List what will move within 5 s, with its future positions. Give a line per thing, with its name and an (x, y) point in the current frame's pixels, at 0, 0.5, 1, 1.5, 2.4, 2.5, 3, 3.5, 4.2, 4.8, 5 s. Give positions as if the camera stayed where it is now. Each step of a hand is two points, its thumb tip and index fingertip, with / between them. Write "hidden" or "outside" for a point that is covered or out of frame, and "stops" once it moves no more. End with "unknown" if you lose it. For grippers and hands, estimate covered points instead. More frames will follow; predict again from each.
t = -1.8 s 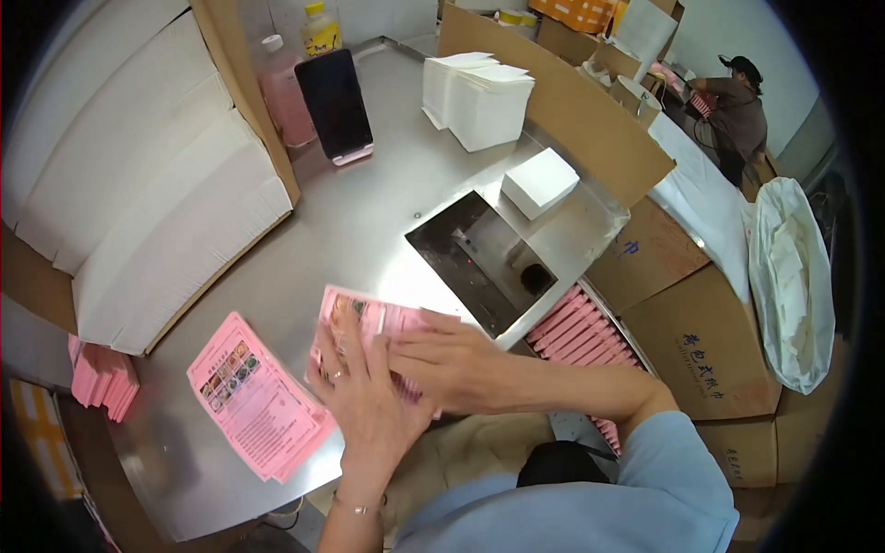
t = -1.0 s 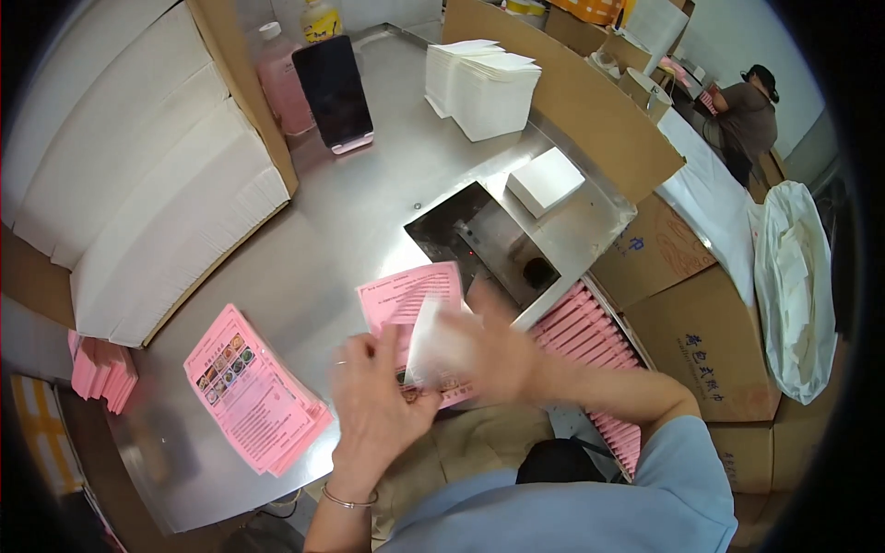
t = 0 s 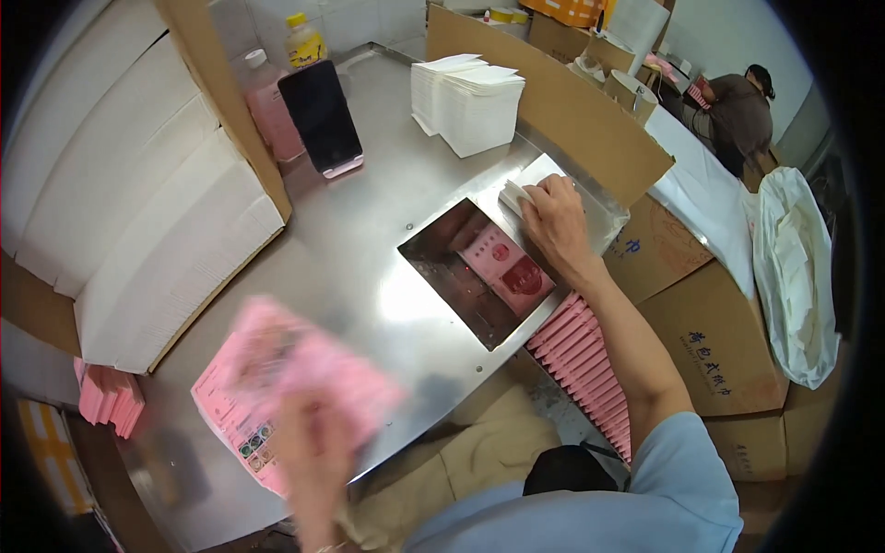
pink printed tissue wrapper: (311, 371) (415, 323) (393, 353) (410, 348) (506, 267) (506, 267) hidden hidden hidden hidden hidden
pink printed tissue wrapper: (235, 415) (235, 415) (235, 415) (235, 415) (241, 410) (291, 385) (408, 332) (394, 365) (386, 364) (404, 349) (412, 347)
tall double stack of white tissues: (467, 104) (467, 104) (467, 104) (467, 104) (467, 104) (467, 104) (467, 104) (465, 101) (529, 181) (528, 167) (528, 167)
folded white tissue bundle: hidden (538, 191) (537, 191) (431, 400) hidden hidden hidden hidden hidden hidden hidden
folded white tissue bundle: hidden hidden hidden (536, 200) (534, 194) (536, 197) (420, 383) (387, 367) (383, 374) (422, 359) (430, 358)
left hand: (337, 412)/(330, 406) (452, 385)/(408, 328) (424, 382)/(382, 353) (419, 411)/(394, 353) (250, 443)/(244, 425) (318, 412)/(312, 397) (442, 384)/(387, 328) (420, 397)/(386, 355) (418, 394)/(375, 363) (433, 386)/(388, 354) (431, 378)/(399, 345)
right hand: (530, 202)/(529, 193) (418, 357)/(401, 337) (525, 209)/(530, 208) (457, 408)/(435, 391) (518, 211)/(529, 209) (525, 212)/(532, 205) (409, 360)/(398, 346) (474, 50)/(465, 49) (493, 123)/(505, 136) (545, 173)/(552, 177) (555, 179)/(553, 168)

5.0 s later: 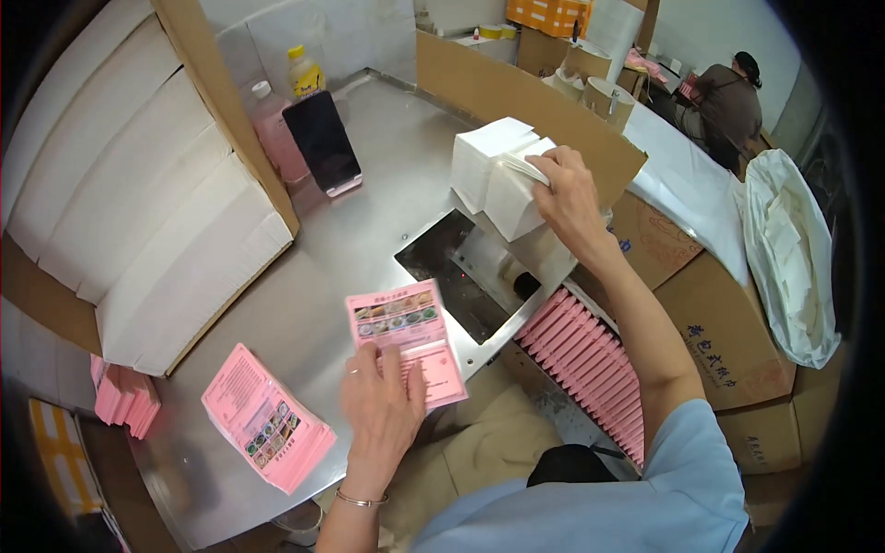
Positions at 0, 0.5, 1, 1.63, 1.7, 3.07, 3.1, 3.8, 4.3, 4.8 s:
pink printed tissue wrapper: (407, 346) (410, 302) (490, 272) hidden hidden hidden hidden hidden hidden hidden
pink printed tissue wrapper: (267, 418) (267, 418) (267, 409) (428, 351) (418, 353) (413, 317) (416, 306) (494, 267) hidden hidden
pink printed tissue wrapper: hidden hidden hidden (265, 421) (265, 421) (265, 421) (265, 421) (284, 387) (407, 332) (404, 343)
folded white tissue bundle: hidden (535, 166) (529, 168) (465, 225) (418, 344) hidden hidden hidden hidden hidden
folded white tissue bundle: hidden hidden hidden hidden hidden (526, 174) (526, 174) (524, 170) (420, 380) (397, 353)
left hand: (426, 376)/(396, 345) (417, 380)/(392, 318) (267, 436)/(256, 426) (437, 389)/(419, 366) (431, 397)/(408, 361) (427, 393)/(411, 328) (425, 390)/(409, 326) (293, 421)/(290, 406) (439, 382)/(399, 329) (429, 373)/(397, 334)
right hand: (531, 185)/(530, 175) (418, 304)/(403, 286) (516, 189)/(522, 178) (489, 255)/(474, 220) (464, 354)/(442, 330) (428, 340)/(418, 328) (426, 322)/(419, 311) (518, 192)/(522, 184) (423, 357)/(409, 342) (516, 206)/(525, 203)

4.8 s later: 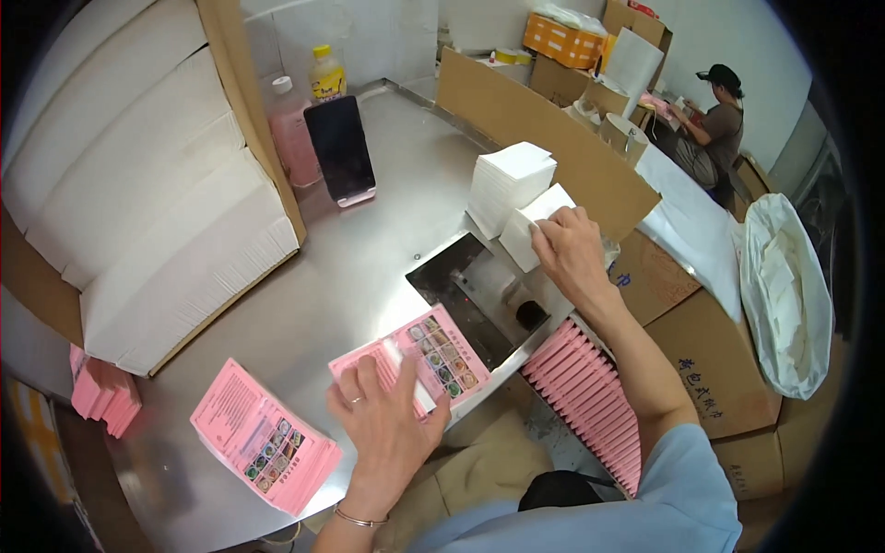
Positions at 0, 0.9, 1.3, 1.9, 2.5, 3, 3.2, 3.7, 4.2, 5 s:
pink printed tissue wrapper: (411, 365) (452, 313) (501, 295) hidden hidden hidden hidden hidden hidden hidden
pink printed tissue wrapper: (263, 437) (263, 437) (260, 432) (411, 380) (395, 377) (405, 372) (411, 369) (425, 324) (500, 299) hidden
pink printed tissue wrapper: hidden hidden hidden (260, 441) (260, 441) (260, 441) (260, 441) (260, 441) (253, 415) (416, 367)
folded white tissue bundle: (548, 209) (451, 301) hidden hidden hidden hidden hidden hidden hidden hidden
folded white tissue bundle: hidden (550, 212) (546, 210) (546, 206) (389, 382) (416, 375) hidden hidden hidden hidden
folded white tissue bundle: hidden hidden hidden hidden hidden hidden hidden (547, 223) (546, 219) (396, 393)
left hand: (433, 396)/(404, 356) (396, 430)/(383, 380) (252, 462)/(243, 449) (421, 413)/(414, 397) (417, 417)/(381, 372) (429, 405)/(385, 372) (424, 402)/(393, 370) (427, 411)/(419, 351) (285, 442)/(259, 408) (443, 421)/(407, 366)
right hand: (532, 233)/(540, 230) (456, 312)/(448, 300) (532, 237)/(537, 223) (547, 234)/(543, 210) (462, 342)/(453, 318) (532, 230)/(537, 234) (543, 234)/(540, 221) (429, 336)/(416, 314) (535, 238)/(539, 232) (436, 389)/(422, 376)

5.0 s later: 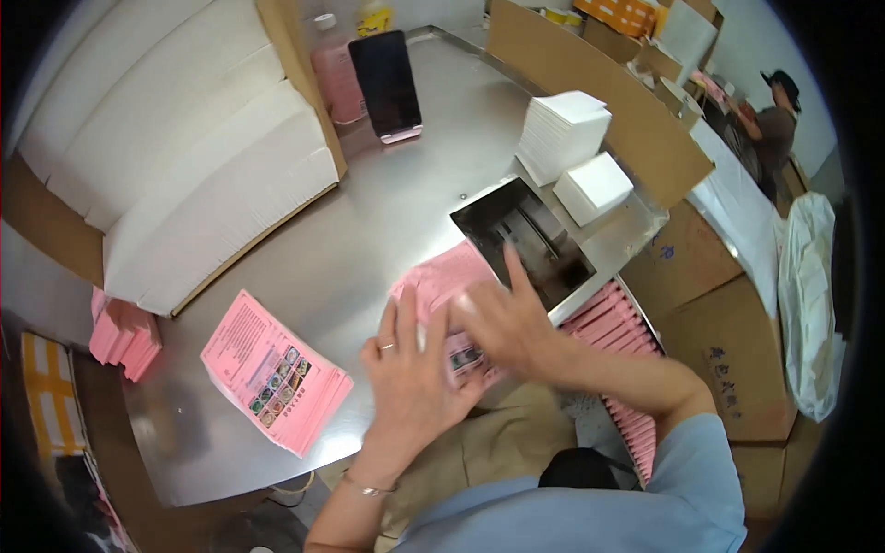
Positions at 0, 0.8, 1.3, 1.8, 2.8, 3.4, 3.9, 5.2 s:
pink printed tissue wrapper: (449, 315) (435, 322) (460, 267) (540, 248) hidden hidden hidden hidden
pink printed tissue wrapper: (272, 373) (272, 373) (272, 373) (269, 373) (432, 315) (474, 339) (471, 244) (548, 264)
pink printed tissue wrapper: hidden hidden hidden hidden (272, 380) (272, 380) (272, 380) (402, 327)
folded white tissue bundle: hidden hidden (600, 187) (592, 180) (440, 313) hidden hidden hidden
folded white tissue bundle: hidden hidden hidden hidden (586, 187) (499, 262) (469, 234) hidden
left hand: (472, 376)/(440, 314) (473, 366)/(425, 329) (455, 365)/(447, 294) (258, 408)/(246, 386) (458, 355)/(428, 307) (466, 371)/(453, 322) (455, 373)/(460, 332) (389, 367)/(385, 353)
right hand: (468, 341)/(455, 325) (585, 206)/(579, 185) (458, 280)/(448, 265) (571, 202)/(579, 194) (553, 228)/(562, 206) (524, 307)/(508, 280) (479, 256)/(465, 228) (567, 213)/(575, 213)

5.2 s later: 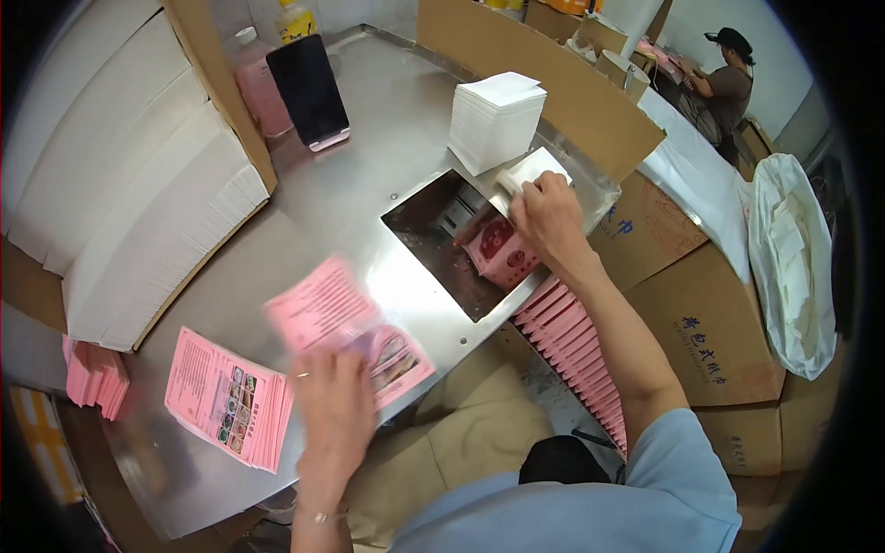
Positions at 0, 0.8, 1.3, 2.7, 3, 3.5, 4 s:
pink printed tissue wrapper: (348, 336) (355, 326) (354, 327) (383, 324) (411, 317) (420, 317) (406, 310)
tall double stack of white tissues: (498, 127) (498, 127) (498, 127) (498, 127) (498, 127) (486, 127) (510, 160)
folded white tissue bundle: hidden hidden hidden (518, 201) (543, 44) (499, 92) (414, 360)
left hand: (343, 377)/(336, 363) (362, 358)/(359, 351) (362, 358)/(358, 352) (425, 357)/(378, 318) (441, 355)/(407, 322) (446, 351)/(413, 318) (414, 369)/(377, 305)
right hand: (519, 196)/(528, 195) (514, 200)/(525, 197) (515, 196)/(525, 200) (513, 226)/(526, 220) (533, 86)/(533, 84) (491, 112)/(495, 116) (443, 364)/(420, 347)

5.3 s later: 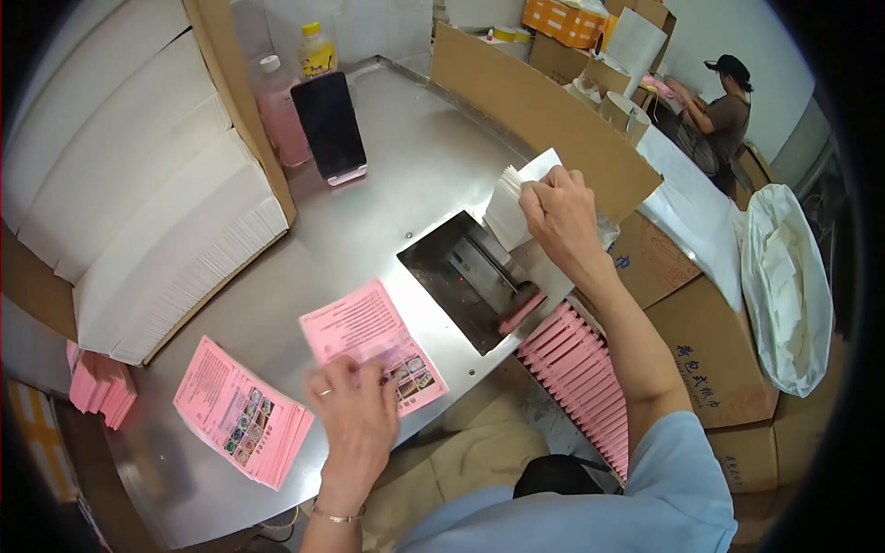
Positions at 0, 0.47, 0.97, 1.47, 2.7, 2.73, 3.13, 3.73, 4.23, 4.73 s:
pink printed tissue wrapper: (373, 353) (413, 350) (412, 352) (426, 356) (410, 358) (407, 358) (459, 285) (503, 286) hidden hidden
pink printed tissue wrapper: (241, 411) (241, 411) (241, 411) (241, 411) (241, 411) (241, 411) (241, 411) (312, 379) (404, 348) (405, 349)
folded white tissue bundle: hidden hidden hidden hidden (539, 185) (539, 185) (539, 185) (531, 180) (423, 374) (403, 356)
left hand: (380, 391)/(369, 376) (424, 381)/(417, 367) (426, 381)/(417, 362) (432, 391)/(415, 361) (407, 405)/(384, 354) (397, 405)/(373, 348) (352, 422)/(347, 403) (293, 405)/(287, 378) (430, 411)/(389, 360) (436, 385)/(400, 340)
right hand: (523, 197)/(529, 193) (524, 200)/(531, 187) (531, 191)/(532, 195) (514, 237)/(508, 206) (445, 355)/(423, 329) (435, 362)/(414, 337) (474, 293)/(479, 293) (522, 199)/(528, 194) (441, 404)/(426, 386) (522, 213)/(530, 194)

